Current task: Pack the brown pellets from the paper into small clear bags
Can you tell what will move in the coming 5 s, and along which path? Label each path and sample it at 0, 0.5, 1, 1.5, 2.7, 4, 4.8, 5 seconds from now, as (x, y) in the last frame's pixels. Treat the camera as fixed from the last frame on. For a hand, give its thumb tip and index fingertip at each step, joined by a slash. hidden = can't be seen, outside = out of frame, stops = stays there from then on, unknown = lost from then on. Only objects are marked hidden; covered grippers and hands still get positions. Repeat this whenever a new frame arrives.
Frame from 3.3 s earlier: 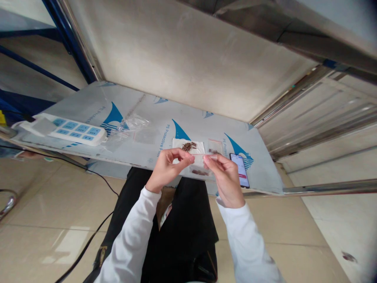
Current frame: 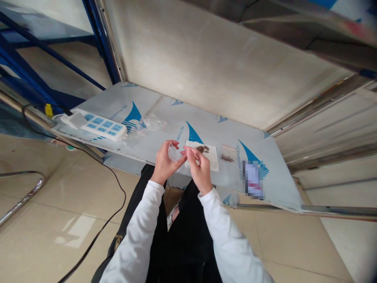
small clear zip bag: (176, 154) (193, 161) (181, 157) (181, 158) (180, 158) (191, 160) (184, 157) (188, 157)
left hand: (186, 155)/(178, 145) (196, 163)/(194, 153) (190, 159)/(186, 152) (189, 159)/(186, 153) (188, 158)/(184, 152) (201, 161)/(195, 156) (198, 160)/(186, 150) (201, 161)/(191, 152)
right hand: (186, 154)/(181, 149) (206, 156)/(204, 152) (207, 151)/(205, 151) (208, 149)/(206, 148) (207, 150)/(205, 149) (196, 154)/(196, 151) (204, 140)/(205, 140) (196, 154)/(195, 152)

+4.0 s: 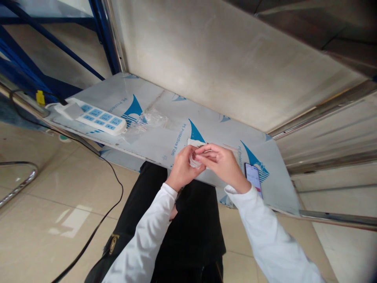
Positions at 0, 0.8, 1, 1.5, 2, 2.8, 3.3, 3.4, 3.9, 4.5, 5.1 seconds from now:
small clear zip bag: (194, 160) (187, 158) (191, 158) (182, 155) (186, 158) (210, 168) (208, 171) (208, 172) (207, 177) stops
left hand: (204, 162)/(199, 156) (202, 160)/(190, 149) (206, 162)/(195, 152) (197, 155)/(184, 149) (198, 160)/(187, 153) (220, 164)/(216, 161) (217, 165)/(212, 166) (217, 167)/(213, 166) (219, 176)/(214, 173) (212, 168)/(208, 170) (214, 170)/(209, 173)
right hand: (201, 154)/(200, 151) (208, 140)/(208, 140) (202, 155)/(200, 152) (204, 154)/(204, 153) (207, 158)/(207, 158) (227, 170)/(222, 170) (224, 166)/(219, 166) (223, 168)/(217, 167) (222, 174)/(216, 173) (224, 173)/(219, 171) (220, 172)/(216, 170)

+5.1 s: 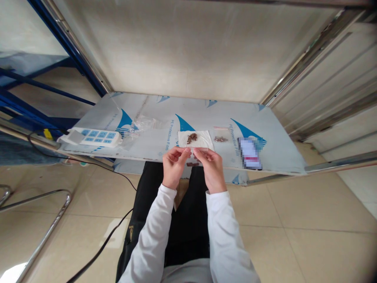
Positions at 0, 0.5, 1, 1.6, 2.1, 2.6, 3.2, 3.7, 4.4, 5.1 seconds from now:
small clear zip bag: (192, 158) (193, 159) (193, 159) (224, 133) stops
small clear zip bag: hidden hidden hidden hidden hidden (144, 127) (192, 141) (190, 148) (192, 143) (189, 152)
left hand: (190, 149)/(189, 153) (192, 151)/(191, 154) (193, 151)/(190, 153) (175, 141)/(180, 145) (139, 140)/(146, 143) (130, 142)/(128, 143) (184, 138)/(184, 139) (189, 138)/(189, 143) (182, 135)/(185, 141) (197, 154)/(193, 142)
right hand: (196, 150)/(195, 149) (195, 151)/(190, 152) (195, 150)/(190, 152) (229, 125)/(229, 126) (155, 132)/(151, 130) (142, 136)/(140, 137) (198, 138)/(196, 139) (188, 147)/(186, 143) (196, 140)/(196, 141) (191, 145)/(190, 151)

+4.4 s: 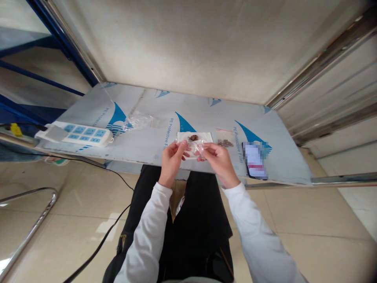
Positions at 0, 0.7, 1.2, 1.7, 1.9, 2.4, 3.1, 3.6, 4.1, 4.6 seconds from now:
small clear zip bag: (194, 150) (190, 160) (177, 156) (180, 154) (183, 151) (180, 151) (180, 152) (181, 152) (174, 151) (169, 151)
left hand: (183, 141)/(185, 146) (199, 163)/(195, 148) (185, 157)/(179, 148) (187, 155)/(180, 147) (192, 152)/(184, 146) (190, 151)/(183, 143) (190, 152)/(183, 144) (190, 154)/(184, 144) (185, 152)/(176, 143) (179, 150)/(170, 143)
right hand: (199, 147)/(198, 147) (193, 152)/(191, 158) (195, 140)/(190, 137) (194, 135)/(192, 131) (186, 143)/(179, 138) (182, 150)/(172, 144) (181, 149)/(172, 144) (183, 151)/(173, 146) (195, 136)/(192, 132) (193, 141)/(192, 141)

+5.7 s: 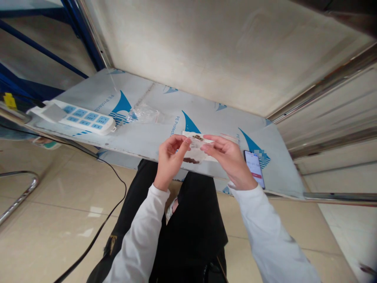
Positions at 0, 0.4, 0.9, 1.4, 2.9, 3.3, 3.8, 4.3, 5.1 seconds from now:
small clear zip bag: (193, 153) (196, 156) (195, 159) (197, 162) (225, 153) (227, 147) stops
small clear zip bag: hidden hidden hidden hidden hidden hidden hidden (155, 117) (185, 153)
left hand: (192, 139)/(190, 143) (196, 145)/(194, 148) (199, 147)/(196, 152) (202, 151)/(199, 152) (203, 149)/(203, 145) (166, 134)/(170, 136) (121, 132)/(132, 134) (130, 135)/(139, 138) (191, 159)/(186, 129)
right hand: (203, 146)/(203, 140) (201, 148)/(201, 149) (202, 149)/(200, 152) (204, 153)/(202, 153) (231, 145)/(230, 142) (225, 127)/(229, 120) (154, 122)/(153, 122) (160, 122)/(160, 123) (189, 151)/(190, 152)

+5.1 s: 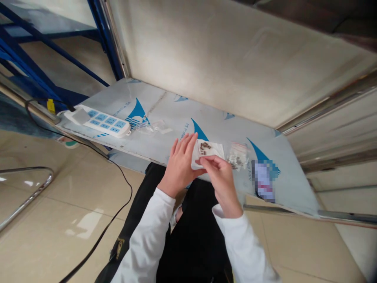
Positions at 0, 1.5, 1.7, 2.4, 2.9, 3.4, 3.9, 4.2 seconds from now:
small clear zip bag: (196, 160) (193, 162) (185, 157) (191, 161) (190, 159) (186, 158) (191, 160) (200, 162)
left hand: (201, 165)/(199, 137) (203, 166)/(198, 155) (200, 161)/(190, 151) (200, 163)/(198, 154) (200, 162)/(194, 153) (197, 160)/(190, 151) (201, 162)/(197, 153) (210, 170)/(203, 155)
right hand: (201, 158)/(201, 159) (199, 158)/(194, 156) (202, 154)/(201, 151) (194, 160)/(191, 159) (202, 152)/(203, 149) (202, 150)/(201, 149) (197, 160)/(196, 160) (201, 170)/(201, 171)

